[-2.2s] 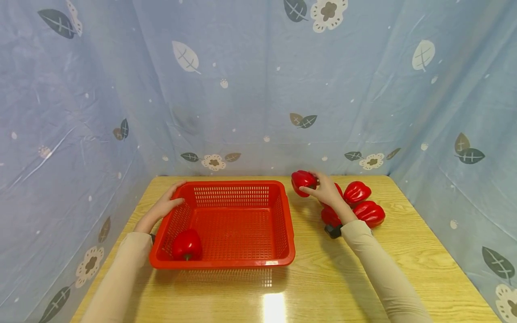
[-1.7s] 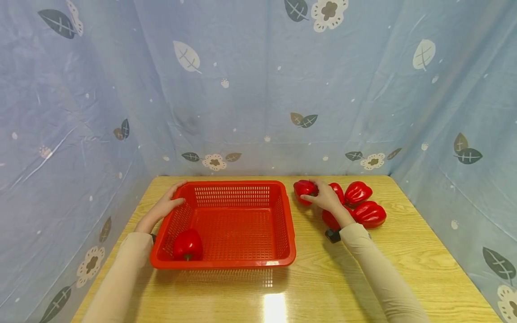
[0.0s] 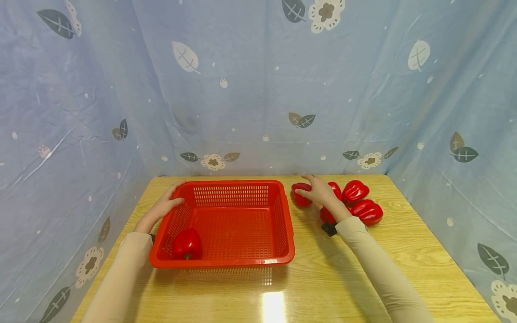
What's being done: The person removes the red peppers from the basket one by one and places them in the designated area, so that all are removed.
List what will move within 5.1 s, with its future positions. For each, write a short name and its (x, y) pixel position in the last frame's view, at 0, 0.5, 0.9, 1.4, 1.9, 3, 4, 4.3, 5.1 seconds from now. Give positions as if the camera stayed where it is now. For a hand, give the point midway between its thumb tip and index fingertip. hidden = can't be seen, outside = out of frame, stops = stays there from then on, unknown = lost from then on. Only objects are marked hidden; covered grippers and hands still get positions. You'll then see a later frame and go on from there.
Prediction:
right hand: (301, 184) (291, 175) (279, 171) (262, 171) (243, 180) (221, 200) (199, 220) (194, 228) (186, 245)

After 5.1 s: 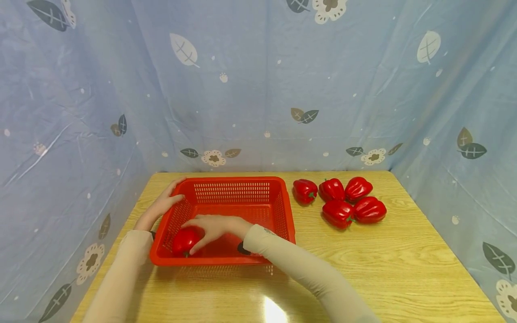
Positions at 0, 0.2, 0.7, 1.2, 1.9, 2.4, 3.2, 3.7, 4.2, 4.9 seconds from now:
red bell pepper: (187, 241) (187, 241) (188, 239) (194, 232) (204, 221) (217, 212) (234, 199) (248, 189) (260, 185) (276, 183)
right hand: (186, 242) (185, 244) (186, 242) (191, 234) (202, 222) (215, 214) (233, 198) (247, 187) (260, 184) (276, 182)

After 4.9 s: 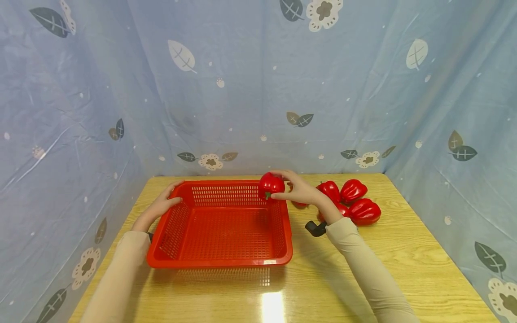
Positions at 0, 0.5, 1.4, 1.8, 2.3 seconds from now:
red bell pepper: (272, 186) (285, 187) (303, 194) (306, 204) (308, 215)
right hand: (273, 185) (286, 186) (306, 192) (308, 202) (308, 214)

